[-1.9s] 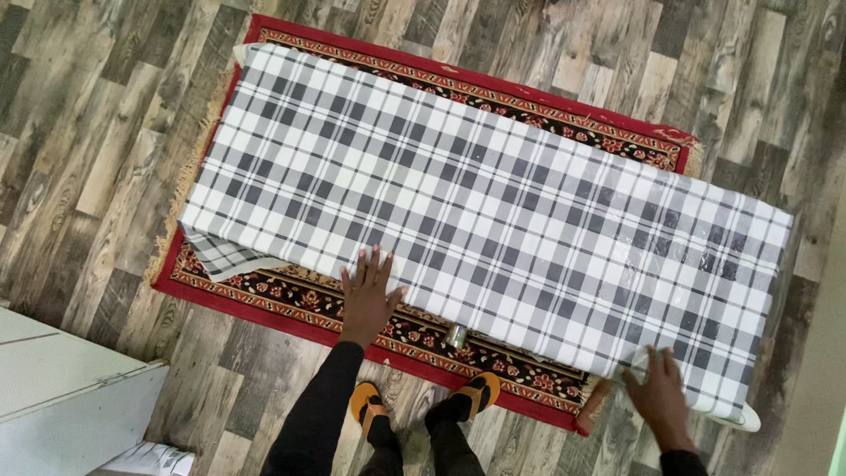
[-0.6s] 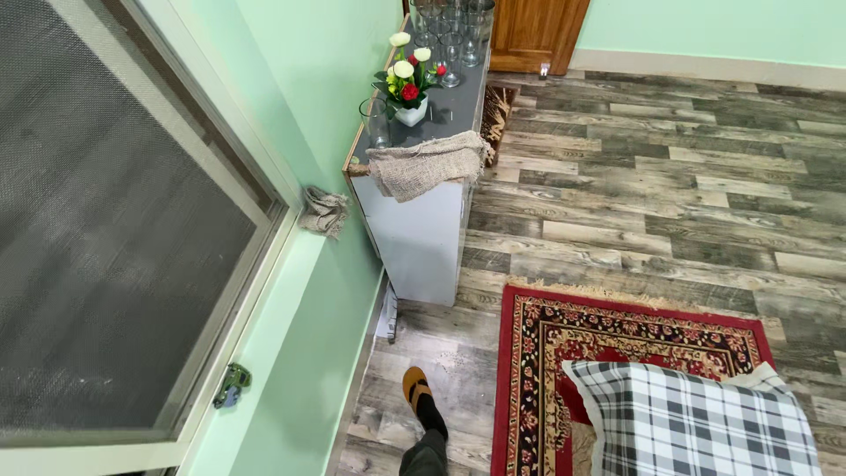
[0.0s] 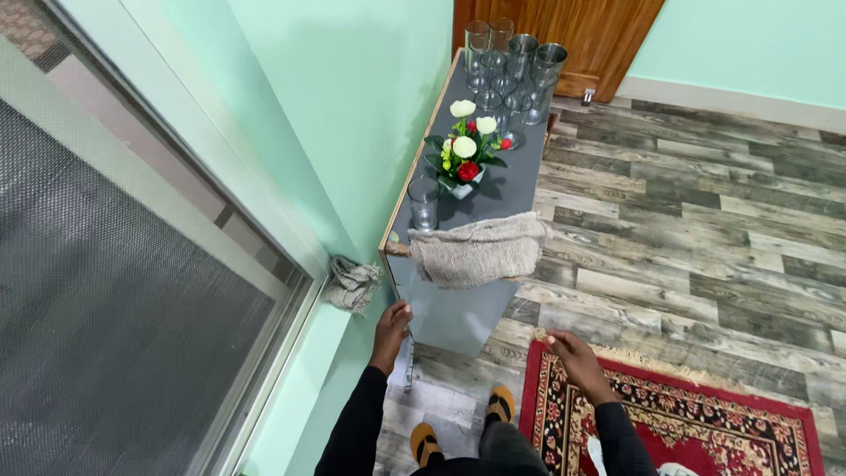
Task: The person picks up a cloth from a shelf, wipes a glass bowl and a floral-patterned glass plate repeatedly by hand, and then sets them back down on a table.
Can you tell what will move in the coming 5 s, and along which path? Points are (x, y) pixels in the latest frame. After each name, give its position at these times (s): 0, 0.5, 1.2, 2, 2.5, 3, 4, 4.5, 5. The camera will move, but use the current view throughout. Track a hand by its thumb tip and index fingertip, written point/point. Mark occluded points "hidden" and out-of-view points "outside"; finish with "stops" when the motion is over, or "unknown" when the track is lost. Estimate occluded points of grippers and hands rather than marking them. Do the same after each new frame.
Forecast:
beige woven cloth: (476, 250) (460, 222) (432, 252) (474, 464) outside outside outside outside outside
left hand: (407, 310)/(407, 308) (418, 252)/(417, 254) (382, 267)/(393, 266) (442, 376)/(455, 373) outside outside outside outside outside
right hand: (552, 340)/(548, 334) (509, 229)/(508, 232) (512, 263)/(512, 268) outside outside outside outside outside outside

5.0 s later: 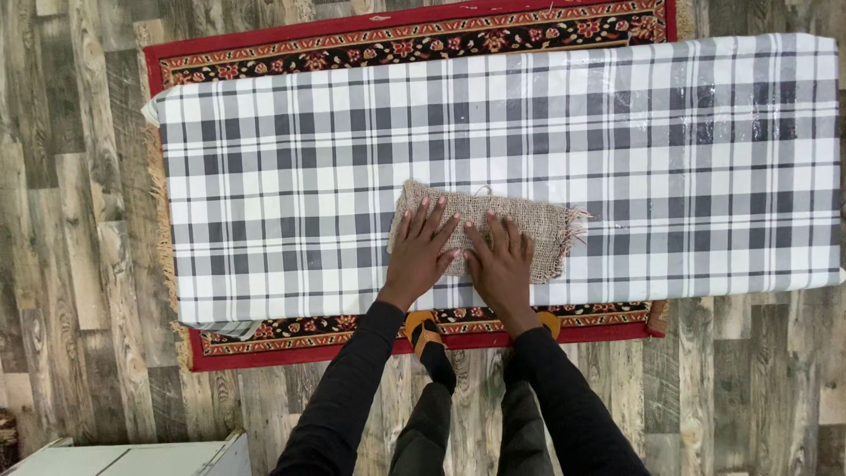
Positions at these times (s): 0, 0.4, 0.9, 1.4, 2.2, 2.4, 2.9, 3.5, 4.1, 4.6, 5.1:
beige woven cloth: (481, 229) (508, 191) (587, 242) (658, 131) (695, 163) (730, 93) (694, 70) (838, 27) (827, 113) (784, 230) (761, 156)
left hand: (459, 249)/(459, 218) (486, 213)/(479, 178) (563, 263)/(560, 227) (631, 153)/(632, 116) (674, 180)/(675, 145) (710, 109)/(719, 71) (677, 95)/(675, 56) (801, 57)/(814, 15) (813, 136)/(830, 96) (764, 258)/(787, 221) (730, 172)/(745, 134)
right hand: (471, 252)/(473, 228) (496, 213)/(494, 183) (568, 268)/(571, 234) (636, 162)/(643, 128) (677, 188)/(680, 153) (713, 119)/(721, 84) (679, 94)/(683, 56) (818, 55)/(829, 19) (819, 138)/(841, 106) (761, 263)/(782, 234) (732, 172)/(751, 140)

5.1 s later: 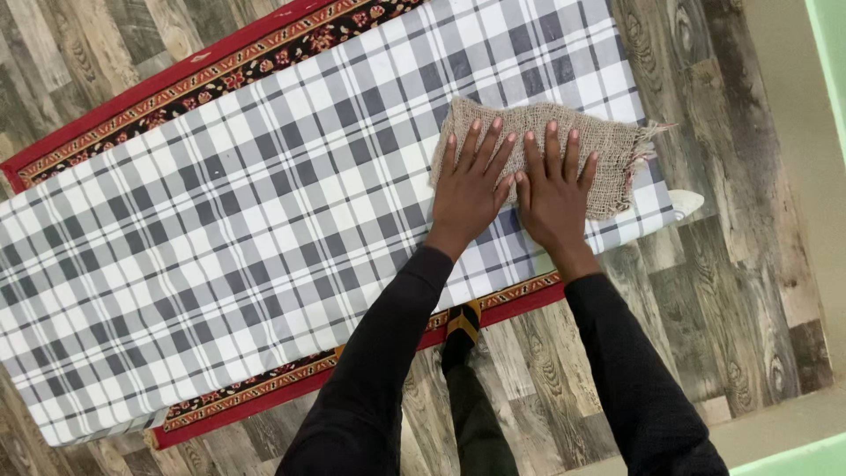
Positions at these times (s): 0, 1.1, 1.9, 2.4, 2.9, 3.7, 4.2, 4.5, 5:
beige woven cloth: (539, 156) (292, 261) (241, 336) (182, 366) (184, 351) (130, 412) (142, 361) (79, 389) (41, 342)
left hand: (513, 181)/(512, 139) (278, 285)/(262, 251) (236, 374)/(219, 342) (179, 395)/(158, 367) (178, 377)/(159, 350) (134, 437)/(113, 416) (135, 387)/(119, 361) (86, 420)/(66, 402) (56, 372)/(31, 362)
right hand: (520, 178)/(528, 139) (287, 283)/(281, 248) (244, 368)/(225, 340) (191, 392)/(169, 367) (189, 373)/(180, 343) (137, 441)/(116, 420) (151, 377)/(139, 351) (86, 415)/(62, 398) (48, 371)/(29, 354)

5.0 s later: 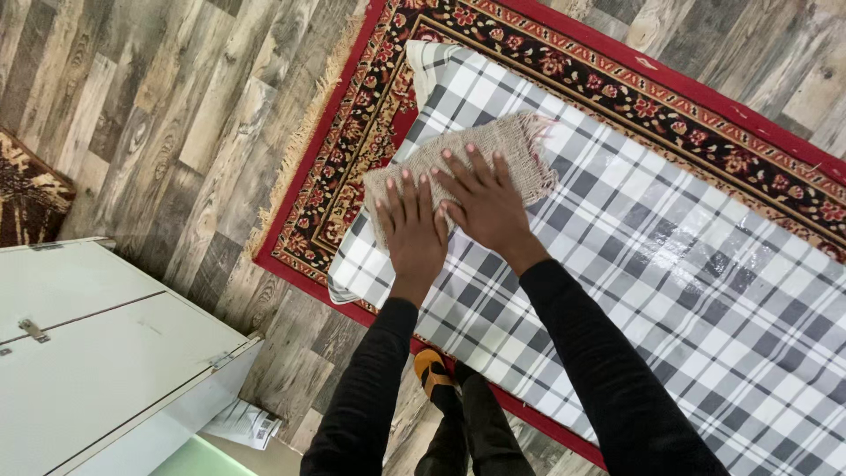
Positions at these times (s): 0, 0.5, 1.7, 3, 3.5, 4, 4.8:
beige woven cloth: (459, 172) (650, 169) (500, 118) (594, 297) (464, 252) (625, 252) outside
left hand: (438, 209)/(420, 175) (621, 192)/(624, 151) (463, 137)/(469, 97) (565, 299)/(579, 265) (438, 279)/(428, 241) (602, 267)/(600, 225) outside
right hand: (441, 205)/(433, 170) (629, 189)/(643, 157) (470, 137)/(485, 100) (563, 308)/(584, 282) (445, 285)/(447, 252) (613, 277)/(621, 246) outside

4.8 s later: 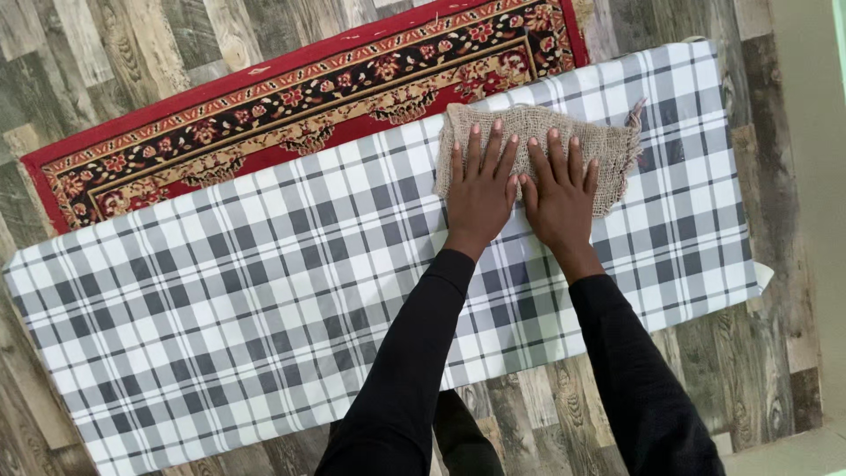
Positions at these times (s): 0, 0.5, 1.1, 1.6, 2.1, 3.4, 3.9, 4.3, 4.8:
beige woven cloth: (535, 155) (441, 186) (519, 178) (578, 225) (422, 345) (286, 407) (244, 361) (236, 366) (89, 407)
left hand: (514, 175)/(510, 136) (422, 207)/(408, 169) (499, 204)/(488, 165) (554, 238)/(558, 198) (400, 360)/(397, 323) (272, 427)/(260, 398) (236, 382)/(217, 356) (216, 387)/(202, 361) (97, 432)/(66, 416)
right hand: (521, 177)/(530, 141) (430, 213)/(426, 176) (507, 217)/(504, 180) (559, 244)/(573, 211) (407, 359)/(413, 326) (274, 427)/(267, 397) (235, 391)/(227, 359) (231, 384)/(224, 354) (103, 440)/(77, 413)

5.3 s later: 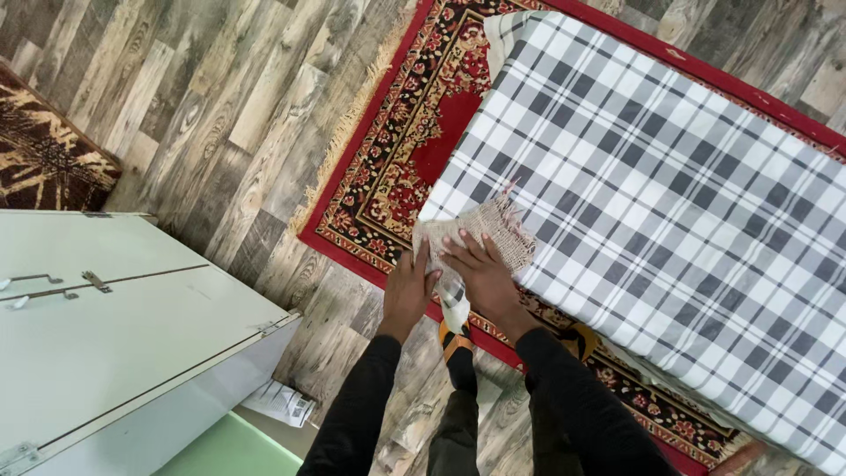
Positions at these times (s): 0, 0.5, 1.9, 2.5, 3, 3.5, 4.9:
beige woven cloth: (472, 238) (530, 437) outside outside hidden hidden hidden
left hand: (439, 270)/(426, 237) (505, 395)/(494, 389) outside outside unknown
right hand: (470, 274)/(440, 249) (527, 429)/(527, 398) outside outside unknown

